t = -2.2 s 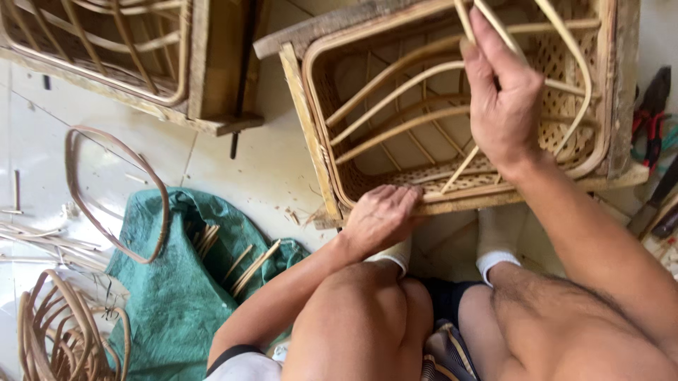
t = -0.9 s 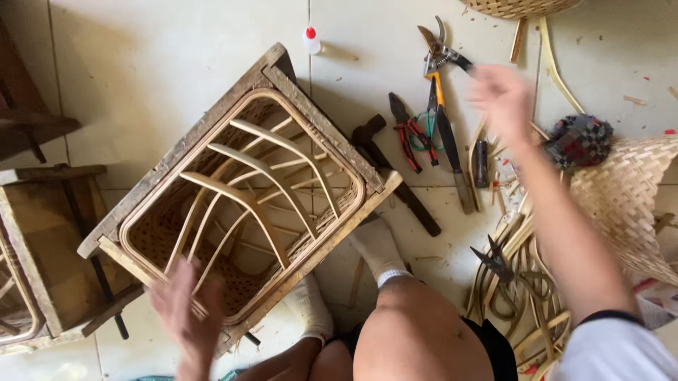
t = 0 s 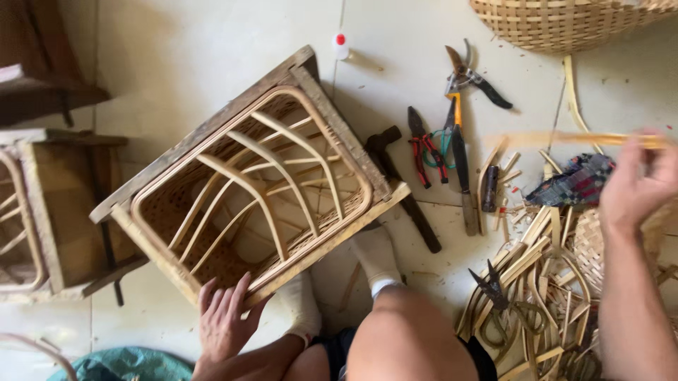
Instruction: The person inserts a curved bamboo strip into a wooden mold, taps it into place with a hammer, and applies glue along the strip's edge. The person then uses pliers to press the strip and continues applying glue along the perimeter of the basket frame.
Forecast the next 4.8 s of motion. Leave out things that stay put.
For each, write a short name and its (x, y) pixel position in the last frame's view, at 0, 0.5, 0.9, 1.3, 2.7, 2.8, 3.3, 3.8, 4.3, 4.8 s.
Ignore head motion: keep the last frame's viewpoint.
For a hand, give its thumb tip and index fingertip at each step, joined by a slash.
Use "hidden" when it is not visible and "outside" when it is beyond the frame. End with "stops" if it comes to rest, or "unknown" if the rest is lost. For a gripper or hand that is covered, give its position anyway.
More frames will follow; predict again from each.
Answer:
wooden mold with woven basket: (252, 185) (285, 177) (309, 176) (288, 185) (256, 189) (261, 191) (259, 216) (194, 282) (223, 277) (195, 298)
curved bamboo strip: (588, 139) (415, 166) (243, 194) (264, 197) (238, 218) stops
dark hammer: (405, 190) (405, 190) (405, 190) (405, 190) (405, 190) (405, 190) (405, 190) (489, 211) (375, 294) (416, 265)
left hand: (264, 295)/(247, 270) (292, 297)/(271, 278) (294, 298)/(278, 274) (279, 282)/(254, 251) (279, 306)/(263, 281) (280, 300)/(276, 277) (275, 307)/(282, 270) outside/(243, 370) outside/(238, 337) outside/(226, 352)
right hand: (631, 141)/(628, 140) (272, 162)/(262, 146) (223, 165)/(216, 143) (233, 166)/(229, 146) (465, 162)/(460, 149) (459, 188)/(454, 170) (445, 160)/(443, 149) (493, 178)/(501, 180) (399, 274)/(377, 254) (439, 246)/(433, 228)

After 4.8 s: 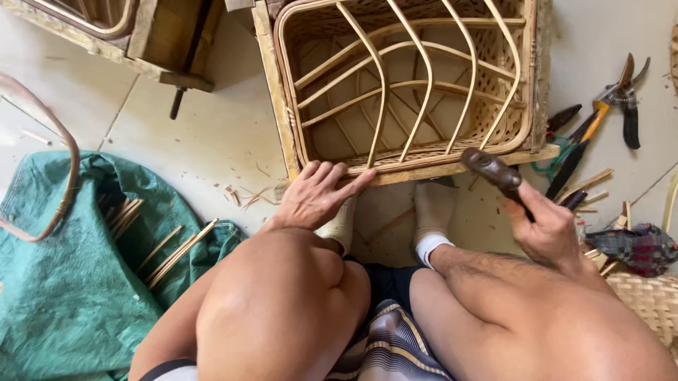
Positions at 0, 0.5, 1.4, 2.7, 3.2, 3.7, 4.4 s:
wooden mold with woven basket: (408, 79) (412, 72) (378, 89) (408, 44) (382, 26) (402, 39) (409, 37)
dark hammer: (517, 196) (499, 206) (339, 175) outside (583, 10) (559, 139) (448, 136)
left hand: (362, 257)/(377, 167) (344, 192)/(333, 167) (238, 158)/(254, 137) (290, 91)/(250, 36) (319, 120)/(307, 103) (327, 80)/(290, 46) (348, 196)/(304, 142)
right hand: (515, 198)/(519, 178) (495, 206)/(489, 181) (336, 186)/(315, 150) outside outside (551, 102)/(559, 121) (453, 140)/(441, 103)

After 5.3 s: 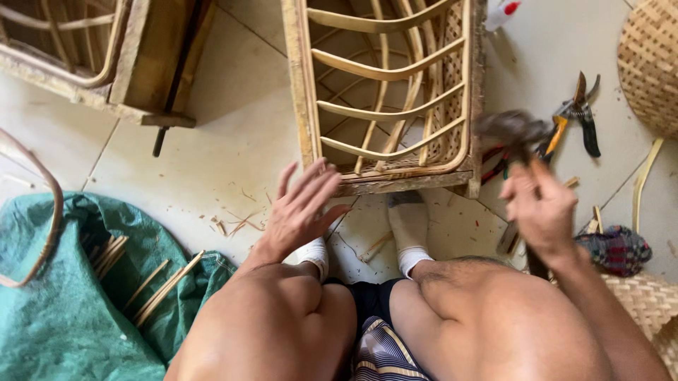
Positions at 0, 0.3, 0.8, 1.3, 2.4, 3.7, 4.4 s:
wooden mold with woven basket: (387, 69) (380, 71) (375, 55) (370, 47) (391, 82) (399, 88) (369, 91)
dark hammer: (527, 185) (518, 163) (520, 46) outside (501, 211) (341, 124) (504, 226)
left hand: (345, 209)/(336, 175) (352, 198)/(348, 168) (341, 192)/(358, 167) (342, 191)/(358, 166) (325, 171)/(307, 137) (339, 215)/(305, 165) (338, 206)/(334, 178)
right hand: (513, 170)/(504, 156) (497, 147)/(494, 126) (493, 48)/(492, 23) outside (494, 211)/(491, 197) (343, 130)/(334, 103) (493, 228)/(491, 222)

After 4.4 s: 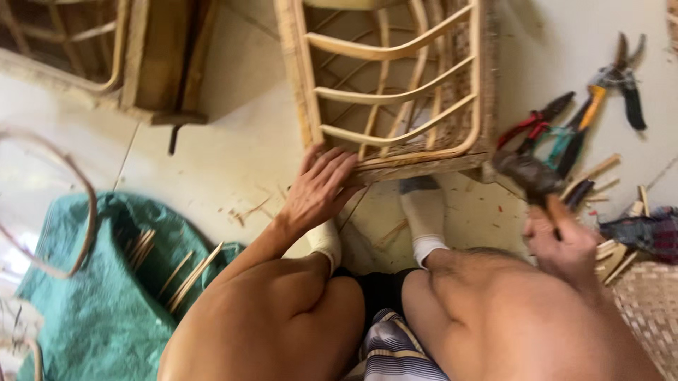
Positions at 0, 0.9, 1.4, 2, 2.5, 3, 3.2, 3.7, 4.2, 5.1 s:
wooden mold with woven basket: (390, 58) (370, 27) (362, 21) (426, 52) (425, 46) (413, 32) (417, 30) (412, 36) (412, 44) (411, 50)
dark hammer: (546, 206) (519, 118) (473, 129) (504, 172) stops
red-handled pliers: (537, 121) (537, 121) (537, 121) (567, 151) (424, 160) (330, 173) (315, 170) (330, 159) (340, 159) (552, 193)
left hand: (359, 186)/(354, 156) (344, 179)/(336, 151) (334, 178)/(319, 152) (333, 162)/(322, 138) (347, 163)/(318, 135) (351, 160)/(319, 128) (354, 159)/(320, 127) (350, 162)/(317, 127) (342, 153)/(324, 129) (345, 190)/(362, 164)
right hand: (533, 210)/(532, 202) (512, 113)/(523, 92) (481, 113)/(488, 101) (557, 159)/(574, 148) (487, 178)/(467, 152) (409, 173)/(408, 152) (400, 169)/(404, 148) (422, 162)/(439, 152) (424, 171)/(456, 178) (555, 226)/(551, 217)

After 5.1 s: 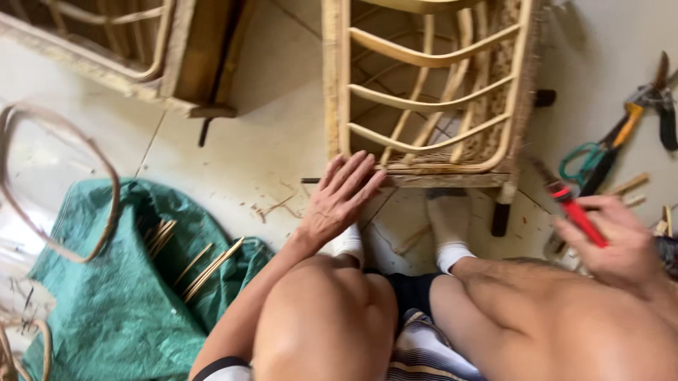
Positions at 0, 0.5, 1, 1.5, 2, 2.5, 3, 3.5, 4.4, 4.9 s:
wooden mold with woven basket: (434, 64) (430, 62) (428, 55) (425, 58) (419, 62) (422, 59) (426, 35) (422, 41) (423, 60) (425, 49)
red-handled pliers: (567, 201) (570, 187) (527, 144) (510, 137) (499, 140) (501, 151) (623, 103) (570, 92) (556, 79) (556, 79)
left hand: (362, 193)/(383, 169) (380, 190)/(391, 163) (381, 184)/(402, 163) (408, 183)/(444, 161) (409, 183)/(442, 161) (380, 182)/(367, 140) (376, 184)/(367, 140) (377, 186)/(363, 150) outside outside
right hand: (561, 233)/(558, 224) (556, 212)/(563, 207) (586, 156)/(553, 136) (564, 145)/(527, 134) (558, 150)/(542, 136) (560, 167)/(525, 147) (579, 140)/(585, 139) (548, 119)/(574, 117) outside outside

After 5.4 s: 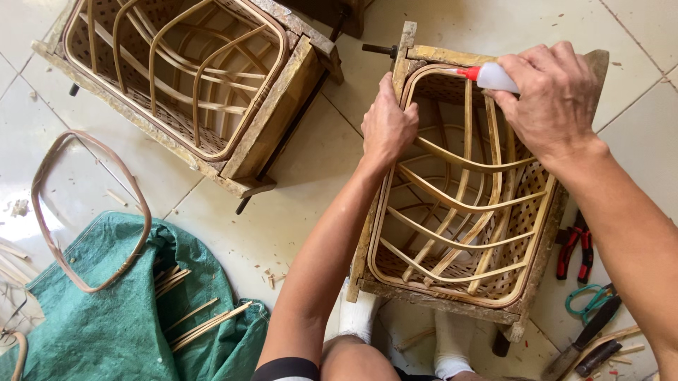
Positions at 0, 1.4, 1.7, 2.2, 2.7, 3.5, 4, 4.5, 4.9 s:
wooden mold with woven basket: (468, 182) (461, 182) (460, 182) (457, 181) (452, 179) (448, 181) (446, 179) (444, 182) (450, 180)
glue bottle with red cap: (493, 76) (544, 84) (567, 88) (601, 92) (610, 111) (566, 186) (557, 220) (539, 269) (537, 310)
left hand: (412, 105)/(386, 72) (403, 102)/(381, 67) (403, 102)/(384, 67) (400, 103)/(368, 62) (398, 101)/(381, 66) (397, 106)/(380, 71) (391, 108)/(372, 71) (392, 108)/(376, 71) (397, 103)/(378, 69)
right hand: (493, 93)/(505, 71) (543, 97)/(555, 78) (561, 102)/(576, 83) (593, 104)/(610, 88) (580, 125)/(613, 109) (567, 184)/(555, 192) (556, 219)/(543, 224) (541, 265)/(530, 270) (536, 308)/(527, 308)

